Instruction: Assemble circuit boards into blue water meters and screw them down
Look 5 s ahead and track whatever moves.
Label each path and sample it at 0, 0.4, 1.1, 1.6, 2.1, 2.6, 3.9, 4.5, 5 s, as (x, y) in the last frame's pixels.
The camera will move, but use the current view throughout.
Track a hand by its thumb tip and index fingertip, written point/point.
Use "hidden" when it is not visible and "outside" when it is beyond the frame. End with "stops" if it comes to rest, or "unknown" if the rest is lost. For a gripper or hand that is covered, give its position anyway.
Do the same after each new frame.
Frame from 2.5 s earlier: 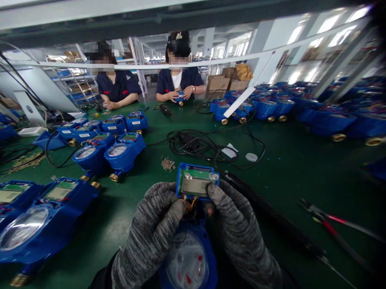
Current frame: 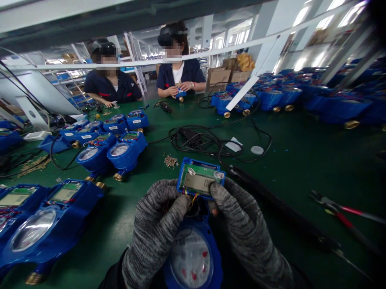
LCD circuit board in blue tray: (200, 177) (198, 178) (200, 178) (198, 179) (192, 181) (193, 181) (197, 180) stops
left hand: (189, 198)/(190, 198) (189, 196)/(188, 197) (184, 199)/(185, 201) (181, 199)/(183, 197) (177, 199)/(176, 194) (173, 200)/(173, 195) (180, 199)/(189, 194) (187, 200)/(193, 201) (186, 199)/(191, 201)
right hand: (211, 184)/(205, 190) (209, 184)/(202, 182) (212, 191)/(207, 185) (211, 207)/(206, 193) (202, 199)/(203, 187) (203, 195)/(199, 190) (207, 193)/(204, 184) (207, 187)/(200, 186) (208, 191)/(201, 189)

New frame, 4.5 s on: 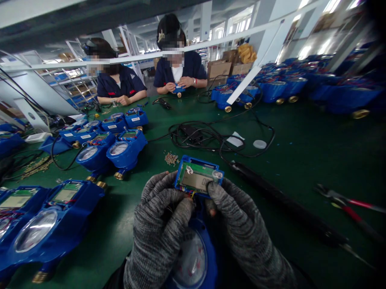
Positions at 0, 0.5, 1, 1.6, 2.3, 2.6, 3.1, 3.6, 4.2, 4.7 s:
left hand: (187, 198)/(192, 199) (185, 198)/(190, 199) (182, 198)/(187, 194) (184, 200)/(188, 190) (183, 200)/(186, 181) (181, 199)/(183, 184) (180, 197)/(181, 186) (181, 198)/(183, 191) (179, 197)/(182, 195) (180, 200)/(182, 198)
right hand: (208, 184)/(200, 183) (209, 188)/(201, 187) (208, 190)/(202, 186) (206, 193)/(201, 187) (210, 193)/(205, 184) (209, 197)/(207, 184) (207, 197)/(205, 184) (209, 191)/(201, 182) (208, 194)/(204, 183) (209, 195)/(206, 183)

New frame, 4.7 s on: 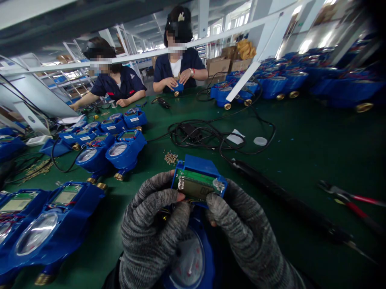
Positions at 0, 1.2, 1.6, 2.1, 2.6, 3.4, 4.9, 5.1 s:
left hand: (179, 200)/(181, 198) (180, 199)/(181, 194) (179, 199)/(184, 197) (183, 197)/(187, 199) (181, 198)/(186, 199) (183, 202)/(185, 201) (184, 202)/(183, 210) (186, 206)/(182, 187)
right hand: (208, 194)/(205, 182) (206, 188)/(197, 184) (210, 187)/(199, 188) unknown

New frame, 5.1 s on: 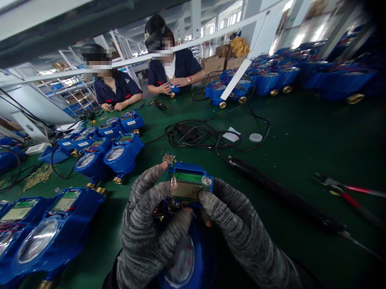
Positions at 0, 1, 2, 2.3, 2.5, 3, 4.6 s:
LCD circuit board in blue tray: (190, 184) (188, 186) (188, 184) (189, 185) (189, 184) (188, 183) (180, 189)
left hand: (181, 205)/(174, 187) (175, 202)/(174, 193) (175, 203)/(173, 188) (178, 206)/(174, 183) (178, 202)/(176, 190) (170, 200)/(162, 189) (148, 226)/(152, 222)
right hand: (198, 191)/(191, 185) (198, 202)/(201, 187) (196, 193)/(196, 192) (198, 189)/(191, 191) (199, 191)/(193, 190) (198, 185)/(196, 199) (191, 192)/(207, 208)

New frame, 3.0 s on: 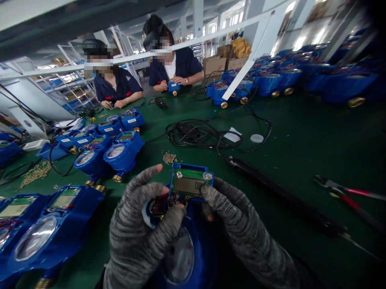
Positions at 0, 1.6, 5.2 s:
LCD circuit board in blue tray: (191, 182) (183, 189) hidden
left hand: (173, 200)/(165, 188) (151, 225)/(154, 221) (173, 217)/(176, 211)
right hand: (201, 185)/(199, 199) (196, 191)/(210, 208) unknown

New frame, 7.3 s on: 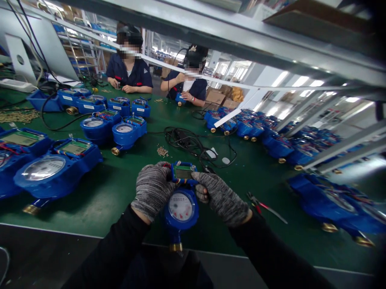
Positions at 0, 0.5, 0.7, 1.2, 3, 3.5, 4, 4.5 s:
left hand: (177, 179)/(173, 175) (170, 183)/(168, 168) (172, 182)/(167, 157) (175, 180)/(179, 163) (190, 185)/(186, 160) (188, 185)/(189, 164) (191, 184)/(184, 162) (190, 185)/(184, 164)
right hand: (193, 173)/(193, 181) (194, 173)/(193, 180) (195, 173)/(192, 179) (195, 173)/(194, 180) (197, 175)/(193, 180) (195, 175)/(195, 183) (195, 174)/(194, 184) (199, 173)/(201, 198)

